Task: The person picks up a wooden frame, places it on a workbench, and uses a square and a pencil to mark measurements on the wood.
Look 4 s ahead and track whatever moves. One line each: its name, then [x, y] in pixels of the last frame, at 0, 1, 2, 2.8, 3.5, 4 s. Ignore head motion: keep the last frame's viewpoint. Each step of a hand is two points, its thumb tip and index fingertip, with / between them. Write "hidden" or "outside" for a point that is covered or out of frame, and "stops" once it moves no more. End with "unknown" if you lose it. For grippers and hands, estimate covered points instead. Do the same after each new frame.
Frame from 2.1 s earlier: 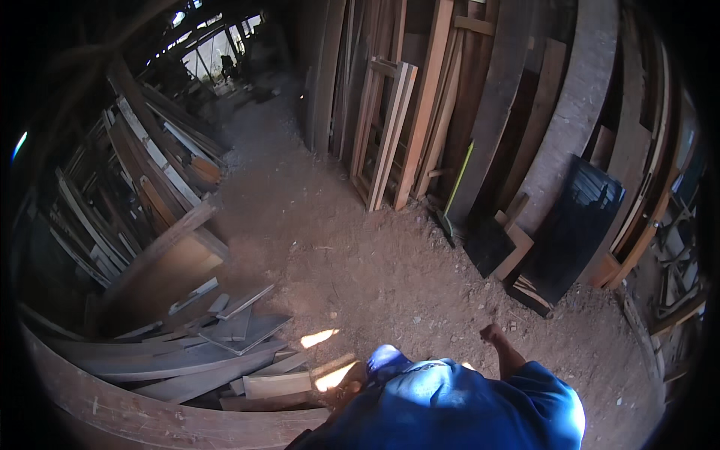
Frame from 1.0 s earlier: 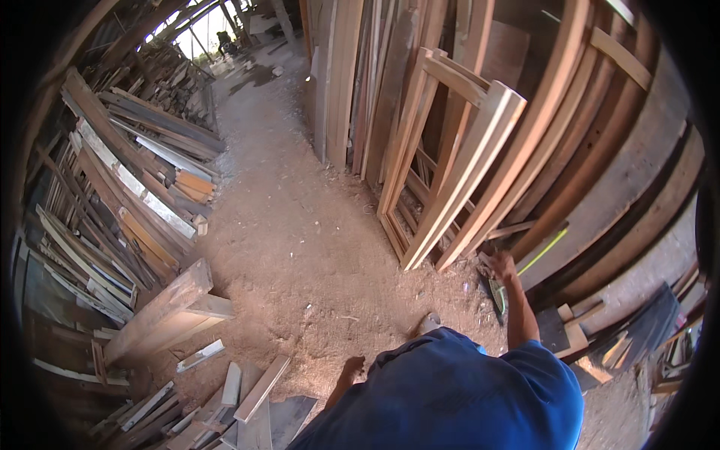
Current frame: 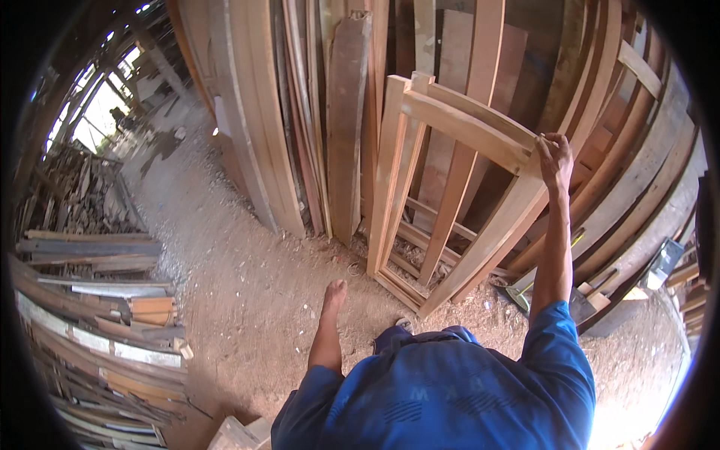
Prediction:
light wooden frame: [444, 197] [471, 236] [588, 349] [561, 413] [476, 415] [468, 415]
left hand: [342, 282]/[342, 285] [411, 188]/[409, 179] [577, 317]/[573, 301] [600, 349]/[595, 350] [523, 363]/[533, 356] [518, 354]/[524, 345]
right hand: [535, 141]/[548, 134] [594, 273]/[591, 262] [629, 434]/[629, 421] outside outside outside

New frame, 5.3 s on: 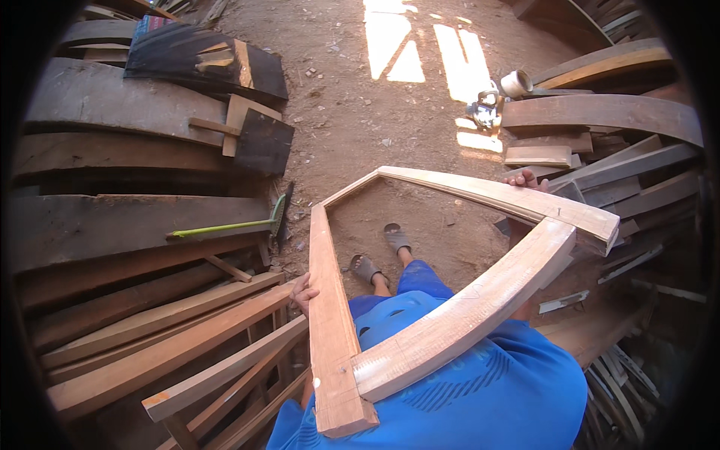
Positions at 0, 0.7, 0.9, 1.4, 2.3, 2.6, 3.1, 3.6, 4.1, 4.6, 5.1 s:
light wooden frame: [422, 253] [398, 170] [392, 81] outside outside outside outside outside outside outside outside
left hand: [320, 288]/[312, 290] [300, 221]/[291, 216] [300, 135]/[287, 127] [322, 3]/[321, 8] outside outside outside outside outside outside outside
right hand: [547, 182]/[528, 172] [514, 112]/[497, 103] [487, 75]/[479, 69] [537, 23]/[525, 15] outside outside outside outside outside outside outside/[536, 1]

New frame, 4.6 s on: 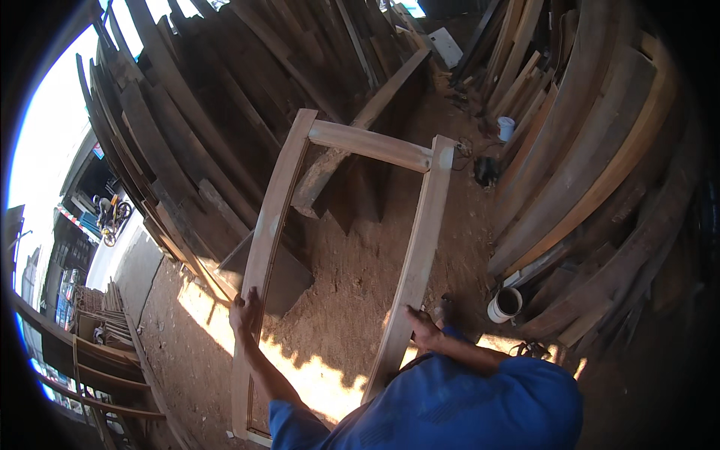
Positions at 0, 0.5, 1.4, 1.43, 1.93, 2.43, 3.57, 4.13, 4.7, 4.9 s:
light wooden frame: [335, 264] [369, 198] [385, 134] [386, 133] [401, 117] [405, 99] [410, 79] [403, 50] [393, 51] [390, 51]
left hand: [253, 288]/[243, 294] [304, 195]/[290, 208] [343, 111]/[339, 118] [345, 111]/[341, 117] [366, 101]/[362, 106] [384, 83]/[380, 88] [405, 90]/[404, 100] [385, 57]/[379, 53] [373, 52]/[366, 48] [368, 53]/[361, 48]
right hand: [410, 309]/[399, 309] [431, 239]/[424, 243] [426, 162]/[421, 167] [426, 160]/[421, 165] [435, 131]/[429, 135] [439, 112]/[434, 115] [430, 77]/[427, 83] [401, 42]/[399, 50] [390, 44]/[390, 48] [393, 55]/[393, 56]

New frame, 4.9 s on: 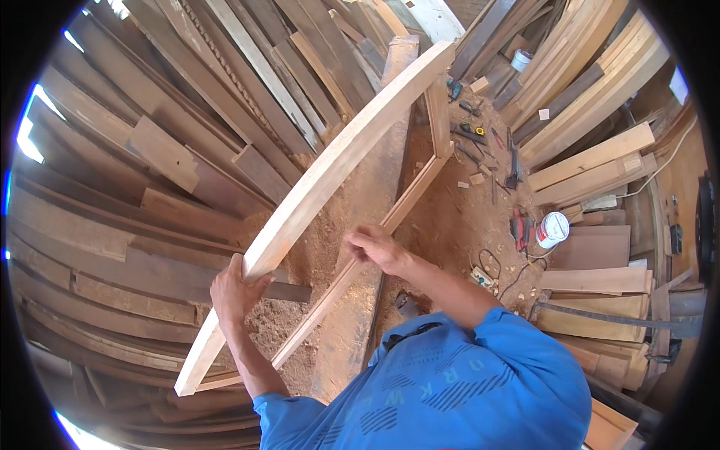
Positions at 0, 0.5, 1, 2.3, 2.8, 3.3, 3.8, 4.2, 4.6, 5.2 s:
light wooden frame: [338, 219] [325, 211] [337, 184] [346, 207] [340, 209] [348, 189] [341, 186] stops
left hand: [271, 279]/[243, 271] [259, 257]/[231, 242] [219, 237]/[211, 244] [209, 253]/[208, 264] [210, 243]/[208, 256] stops
right hand: [349, 236]/[352, 244] [415, 249]/[416, 253] [452, 183]/[455, 182] [452, 158]/[453, 145] [451, 157]/[450, 141] [448, 158]/[446, 142] [442, 157]/[439, 142] stops

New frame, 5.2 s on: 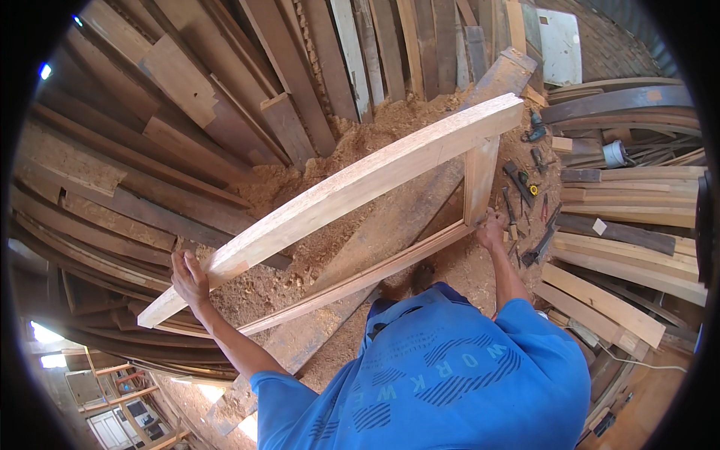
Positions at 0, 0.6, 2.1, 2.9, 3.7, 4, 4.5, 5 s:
light wooden frame: [349, 231] [348, 230] [345, 230] [338, 218] [369, 241] [368, 243] [371, 241] [384, 228]
left hand: [187, 253]/[189, 254] [186, 251]/[188, 253] [187, 252]/[188, 257] [219, 208]/[216, 218] [282, 233]/[280, 238] [302, 241]/[286, 237] [445, 232]/[428, 218] [463, 194]/[453, 195]
right hand: [478, 224]/[486, 206] [477, 225]/[485, 206] [475, 224]/[483, 203] [425, 235]/[426, 237] [452, 234]/[458, 236] [453, 231]/[458, 233] [487, 267]/[488, 271] [513, 273]/[514, 274]

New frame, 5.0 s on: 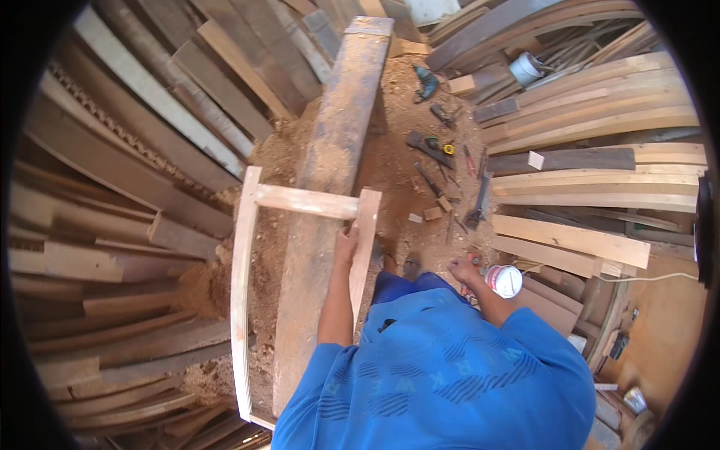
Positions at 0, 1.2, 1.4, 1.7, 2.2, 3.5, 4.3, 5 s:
light wooden frame: [298, 298] [315, 263] [325, 246] [333, 255] [320, 241] [307, 282] stops
metal try square: [485, 198] [485, 198] [485, 198] [485, 207] [491, 209] [317, 228] [323, 216] [323, 216]
left hand: [358, 225]/[351, 225] [318, 227]/[324, 229] [318, 222]/[318, 225] [317, 227]/[323, 233] [314, 228]/[315, 233] [361, 256]/[357, 257] [369, 245]/[369, 246] [370, 242]/[371, 242]
right hand: [450, 267]/[453, 264] [477, 241]/[478, 241] [482, 229]/[486, 228] [482, 220]/[488, 220] [487, 232]/[488, 235] [403, 215]/[407, 203] [396, 222]/[401, 210] [396, 222]/[402, 210]

